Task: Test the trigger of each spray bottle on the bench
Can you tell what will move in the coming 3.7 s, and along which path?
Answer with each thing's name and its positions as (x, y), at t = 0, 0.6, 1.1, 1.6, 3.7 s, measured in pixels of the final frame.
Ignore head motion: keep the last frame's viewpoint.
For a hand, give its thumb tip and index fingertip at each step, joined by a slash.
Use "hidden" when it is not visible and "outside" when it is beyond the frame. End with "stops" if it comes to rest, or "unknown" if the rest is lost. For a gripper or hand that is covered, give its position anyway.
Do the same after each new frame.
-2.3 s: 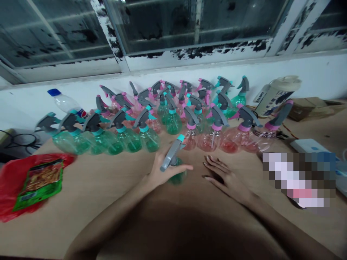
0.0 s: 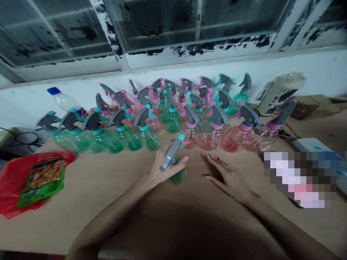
green spray bottle: (175, 162) (175, 163) (176, 165) (176, 167) (167, 132)
pink spray bottle: (191, 131) (191, 131) (191, 131) (191, 131) (192, 162)
left hand: (186, 157)/(186, 147) (185, 156)/(184, 148) (189, 159)/(188, 152) (183, 169)/(181, 143) (188, 171)/(177, 144)
right hand: (209, 177)/(208, 157) (209, 177)/(208, 157) (209, 177)/(208, 157) (209, 177)/(207, 157) (187, 171)/(198, 157)

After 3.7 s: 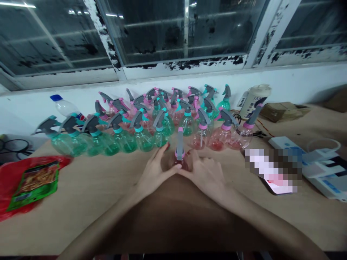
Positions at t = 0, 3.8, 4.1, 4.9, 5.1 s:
right hand: (177, 166)/(187, 154) (200, 164)/(197, 160) (199, 164)/(196, 161) (199, 166)/(195, 158) (199, 166)/(195, 157)

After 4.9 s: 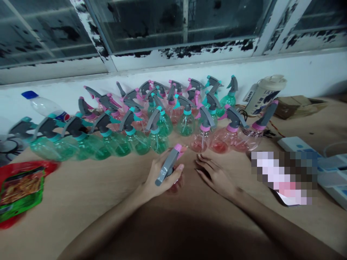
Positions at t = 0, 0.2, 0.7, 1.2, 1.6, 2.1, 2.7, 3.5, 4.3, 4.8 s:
pink spray bottle: (172, 173) (172, 173) (170, 171) (171, 172) (170, 172) (170, 169) (168, 167) (168, 168) (176, 154) (180, 135)
left hand: (182, 164)/(186, 151) (181, 165)/(187, 159) (180, 164)/(185, 154) (180, 165)/(184, 151) (177, 161)/(180, 159) (180, 162)/(182, 149) (177, 159)/(181, 148) (180, 159)/(177, 157) (172, 171)/(161, 144) (164, 191)/(162, 179)
right hand: (200, 171)/(195, 162) (200, 172)/(196, 161) (200, 172)/(196, 161) (200, 172)/(196, 161) (201, 172)/(196, 161) (201, 172)/(196, 161) (201, 172)/(196, 161) (190, 186)/(190, 170) (174, 165)/(183, 150) (176, 145)/(186, 133)

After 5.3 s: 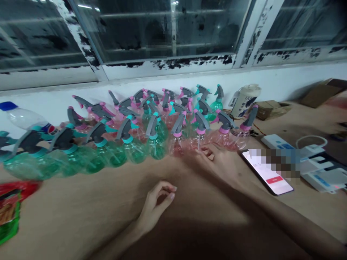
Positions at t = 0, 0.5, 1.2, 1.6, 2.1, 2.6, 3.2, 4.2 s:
pink spray bottle: (200, 136) (200, 136) (200, 136) (205, 156) (192, 170) (186, 173) stops
left hand: (174, 193)/(174, 191) (167, 157)/(169, 185) (197, 201)/(197, 195) (192, 180)/(188, 165) (207, 173)/(196, 148) (190, 169)/(195, 163) (196, 166)/(195, 167) (196, 167)/(199, 158)
right hand: (199, 152)/(201, 151) (207, 151)/(208, 146) (196, 142)/(204, 131) (198, 170)/(208, 150) (196, 202)/(198, 172) (205, 174)/(199, 164) (200, 167)/(195, 162) (199, 170)/(196, 157)

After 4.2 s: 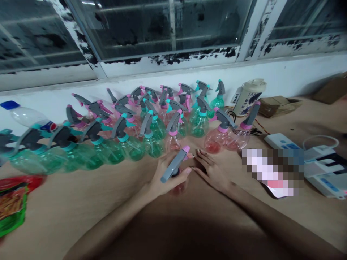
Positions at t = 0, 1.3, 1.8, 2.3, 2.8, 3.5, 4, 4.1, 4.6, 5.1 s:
pink spray bottle: (177, 173) (178, 177) (179, 178) (179, 177) (179, 177) (179, 176) (178, 176) (179, 177) (182, 176) (194, 155)
left hand: (189, 168)/(192, 158) (188, 168)/(193, 160) (191, 169)/(190, 171) (190, 169)/(193, 158) (189, 168)/(192, 159) (188, 167)/(189, 157) (189, 168)/(190, 159) (191, 169)/(189, 163) (196, 174)/(191, 156) (181, 177)/(177, 157)
right hand: (195, 169)/(194, 156) (196, 168)/(194, 155) (197, 168)/(194, 156) (196, 168)/(194, 155) (197, 168)/(194, 155) (197, 168)/(194, 154) (196, 172)/(190, 161) (197, 177)/(189, 165) (176, 202)/(183, 172) (188, 169)/(196, 152)

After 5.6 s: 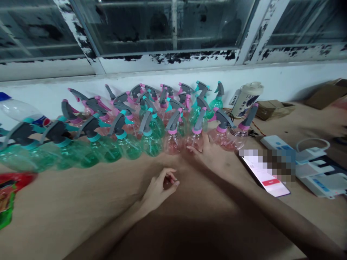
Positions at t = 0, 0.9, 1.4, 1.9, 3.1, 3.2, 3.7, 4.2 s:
pink spray bottle: (219, 134) (218, 135) (224, 148) hidden (173, 194) (168, 191) (165, 182) (166, 181)
left hand: (176, 182)/(176, 174) (174, 178)/(175, 172) (174, 179)/(175, 174) (175, 185)/(176, 177) (181, 186)/(192, 167) (176, 181)/(186, 167) (172, 177)/(176, 164) (173, 176)/(175, 167)
right hand: (190, 145)/(199, 130) (217, 136)/(231, 126) (217, 150)/(228, 140) unknown

